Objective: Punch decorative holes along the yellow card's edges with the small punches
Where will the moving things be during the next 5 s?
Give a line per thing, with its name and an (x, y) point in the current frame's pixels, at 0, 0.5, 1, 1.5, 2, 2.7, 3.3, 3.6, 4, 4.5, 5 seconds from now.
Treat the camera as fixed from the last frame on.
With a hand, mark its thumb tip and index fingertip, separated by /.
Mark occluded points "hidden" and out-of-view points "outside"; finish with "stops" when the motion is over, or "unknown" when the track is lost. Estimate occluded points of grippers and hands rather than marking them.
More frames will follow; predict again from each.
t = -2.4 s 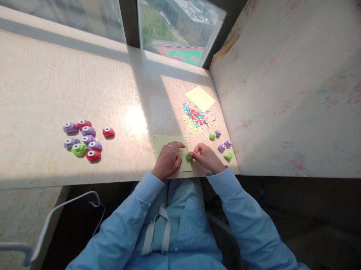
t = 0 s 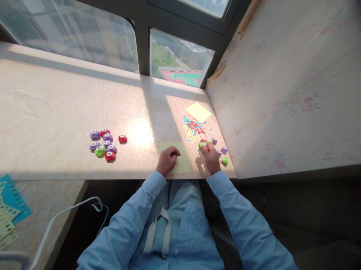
green craft punch: (201, 146) (201, 158) (181, 167) (154, 160) (153, 162) (159, 158) (164, 157) stops
yellow card with punched edges: (173, 157) (173, 157) (173, 157) (173, 157) (173, 157) (181, 158) stops
left hand: (173, 156)/(179, 157) (176, 158)/(182, 162) (183, 174)/(185, 162) (154, 164)/(154, 157) (153, 163)/(152, 159) (158, 160)/(158, 155) (159, 159)/(164, 153) stops
right hand: (201, 145)/(199, 144) (202, 155)/(201, 157) (183, 161)/(185, 165) (180, 167)/(179, 163) (191, 157)/(192, 154) (192, 156)/(192, 159) (195, 152)/(195, 156) (194, 152)/(193, 156) stops

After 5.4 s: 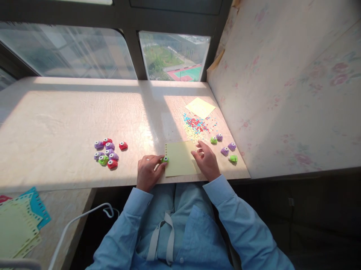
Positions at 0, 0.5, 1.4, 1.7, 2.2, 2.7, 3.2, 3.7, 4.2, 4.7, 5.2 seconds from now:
green craft punch: (165, 160) (165, 160) (164, 161) (164, 161) (165, 161) (165, 163) (166, 163) (166, 162) (164, 162) (158, 160) (138, 163)
left hand: (165, 162)/(164, 157) (164, 161)/(165, 158) (165, 163)/(163, 159) (150, 153)/(150, 158) (169, 155)/(154, 163) (172, 157)/(154, 162) (169, 159)/(160, 162) (169, 159)/(162, 161) (168, 154)/(158, 161) (159, 163)/(158, 159) (139, 166)/(138, 161)
right hand: (193, 151)/(195, 142) (180, 165)/(178, 157) (181, 165)/(180, 153) (191, 159)/(191, 149) (202, 152)/(198, 152) (199, 154)/(195, 155) (196, 156)/(193, 158) (194, 156)/(191, 159) (186, 161)/(183, 156) stops

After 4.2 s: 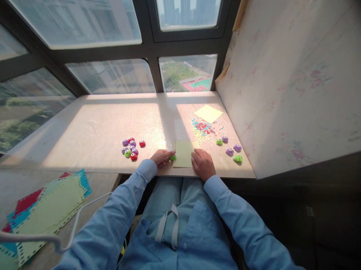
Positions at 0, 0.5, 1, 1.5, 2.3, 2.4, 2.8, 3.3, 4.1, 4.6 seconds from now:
green craft punch: (173, 157) (169, 156) (153, 156) (139, 161) (134, 159) stops
left hand: (177, 151)/(169, 157) (169, 158)/(169, 155) (154, 158)/(153, 155) (139, 162)/(137, 159) (170, 161)/(171, 156) (170, 161)/(171, 158) (172, 163)/(171, 162) (171, 148)/(171, 150) (191, 131)/(194, 130) (191, 130)/(194, 130)
right hand: (193, 158)/(190, 154) (194, 158)/(190, 155) (194, 158)/(191, 155) (195, 158)/(191, 157) (210, 159)/(207, 155) (211, 160)/(208, 157) (207, 162)/(203, 162) stops

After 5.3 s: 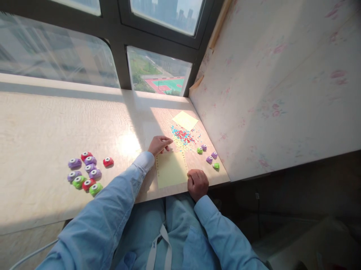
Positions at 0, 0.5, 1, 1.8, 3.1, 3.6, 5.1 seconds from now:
purple craft punch: (209, 160) (209, 160) (209, 160) (192, 168) (189, 173) stops
left hand: (172, 141)/(172, 142) (175, 159)/(174, 153) (180, 177)/(178, 167) (180, 178)/(178, 168) (180, 180)/(178, 168) stops
right hand: (192, 176)/(188, 177) (194, 176)/(190, 175) (213, 163)/(212, 156) (193, 171)/(188, 167) (190, 175)/(188, 171) (189, 174)/(189, 171) (192, 167)/(195, 168)

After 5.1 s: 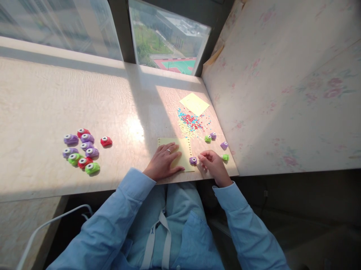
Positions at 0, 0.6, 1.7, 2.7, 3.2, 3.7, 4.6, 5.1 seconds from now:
purple craft punch: (193, 160) (192, 160) (194, 158) (186, 172) (158, 167) (155, 162) stops
left hand: (184, 169)/(182, 156) (184, 169)/(182, 157) (183, 168)/(181, 156) (189, 185)/(188, 169) (158, 170)/(158, 164) (154, 165)/(154, 160) stops
right hand: (197, 155)/(200, 157) (190, 160)/(198, 156) (193, 161)/(191, 156) (189, 167)/(189, 167) (185, 176)/(186, 168) (197, 164)/(198, 159) (189, 151)/(192, 154) (191, 159)/(192, 162)

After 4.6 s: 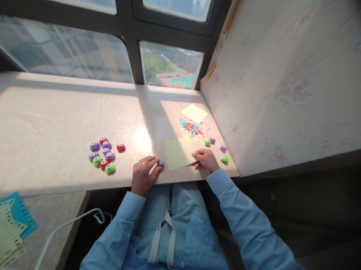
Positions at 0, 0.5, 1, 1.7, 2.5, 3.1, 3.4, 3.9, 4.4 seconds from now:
yellow card with punched edges: (179, 154) (179, 156) (179, 156) (179, 157) (179, 157) (177, 160) stops
right hand: (190, 154)/(193, 156) (192, 159)/(193, 163) (193, 160)/(193, 163) (192, 160)/(193, 163) (192, 160)/(193, 164) (192, 159)/(192, 163) (182, 167)/(181, 160) (176, 167)/(174, 160) (177, 167)/(175, 160)

